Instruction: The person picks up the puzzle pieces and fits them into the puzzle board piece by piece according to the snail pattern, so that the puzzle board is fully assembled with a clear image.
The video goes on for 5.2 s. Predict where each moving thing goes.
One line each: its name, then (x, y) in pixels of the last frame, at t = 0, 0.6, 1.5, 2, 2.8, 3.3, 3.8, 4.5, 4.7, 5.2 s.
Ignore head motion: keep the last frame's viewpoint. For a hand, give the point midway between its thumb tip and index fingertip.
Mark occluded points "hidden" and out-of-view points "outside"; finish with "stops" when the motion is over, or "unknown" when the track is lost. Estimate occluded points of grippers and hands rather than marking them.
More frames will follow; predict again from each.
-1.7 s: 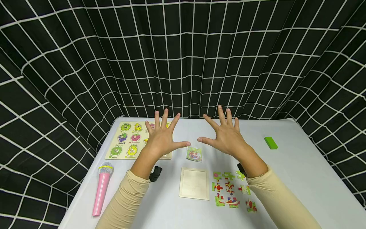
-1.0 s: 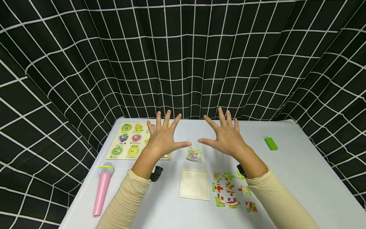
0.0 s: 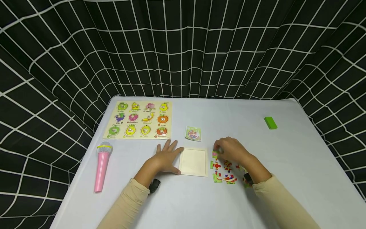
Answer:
green corner puzzle piece with pink dot: (215, 155) (213, 154) (188, 153) stops
green edge puzzle piece: (228, 155) (228, 155) (228, 155) (228, 155) (226, 155) (226, 155) (220, 152) (196, 152) stops
right hand: (219, 154) (218, 154) (192, 154) (191, 154) (223, 152) (232, 156) (226, 154) (199, 154) stops

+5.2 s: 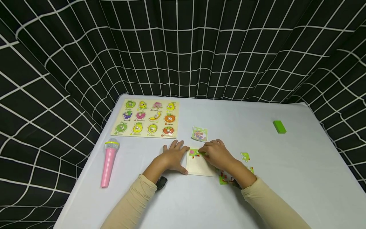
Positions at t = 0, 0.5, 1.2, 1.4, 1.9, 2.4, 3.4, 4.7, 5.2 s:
green corner puzzle piece with white lettering: (245, 156) (246, 157) (246, 157) (246, 157) (240, 155) (214, 154) (208, 154) stops
red and green edge puzzle piece: (221, 167) (221, 167) (221, 167) (221, 167) (221, 167) (221, 167) hidden (221, 166) (210, 162)
right hand: (205, 155) (228, 154) (250, 158) (250, 158) (245, 156) (219, 155) (213, 156) (225, 169) (214, 164)

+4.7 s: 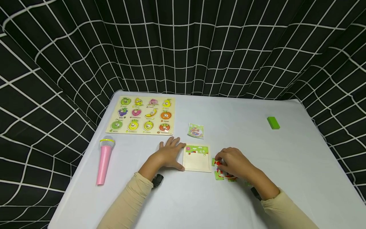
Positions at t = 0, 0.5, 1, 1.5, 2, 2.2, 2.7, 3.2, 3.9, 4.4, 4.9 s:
red and green edge puzzle piece: (217, 162) (207, 158) (191, 157) stops
red striped center puzzle piece: (229, 162) (229, 162) (229, 162) (229, 162) (229, 162) (229, 163) (229, 163) (229, 164) (226, 162) (203, 158) (197, 157)
right hand: (221, 165) (211, 160) (194, 158) (193, 157) (194, 157) (197, 158) (227, 160) (236, 165) (232, 163) (208, 158) (201, 158)

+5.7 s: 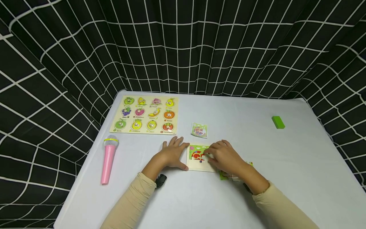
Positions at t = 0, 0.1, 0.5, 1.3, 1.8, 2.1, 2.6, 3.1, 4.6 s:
light green edge puzzle piece with red tab: (248, 166) (248, 166) (248, 166) (247, 165) (229, 157) (210, 157) stops
right hand: (211, 157) (218, 157) (248, 162) (253, 166) (234, 159) (217, 160) (212, 160) (212, 159) (227, 177)

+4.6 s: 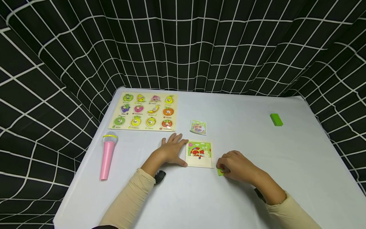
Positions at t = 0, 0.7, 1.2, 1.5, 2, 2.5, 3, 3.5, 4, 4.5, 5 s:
green corner puzzle piece with red tips: (221, 171) (219, 169) (206, 161) (193, 159) stops
red and purple edge puzzle piece: hidden hidden hidden hidden hidden hidden hidden (233, 172) (234, 173) (226, 169) (202, 160)
right hand: (225, 173) (226, 172) (212, 160) (199, 159) (198, 160) (197, 160) (201, 161) (233, 173) (237, 175) (229, 170) (207, 163)

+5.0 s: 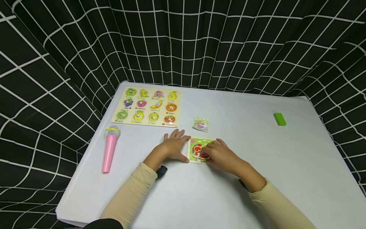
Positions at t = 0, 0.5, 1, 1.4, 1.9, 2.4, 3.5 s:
green corner puzzle piece with red patch: hidden hidden hidden hidden (253, 175) (251, 172) (210, 157)
right hand: (208, 159) (204, 159) (206, 160) (228, 165) (252, 179) (252, 175) (214, 159)

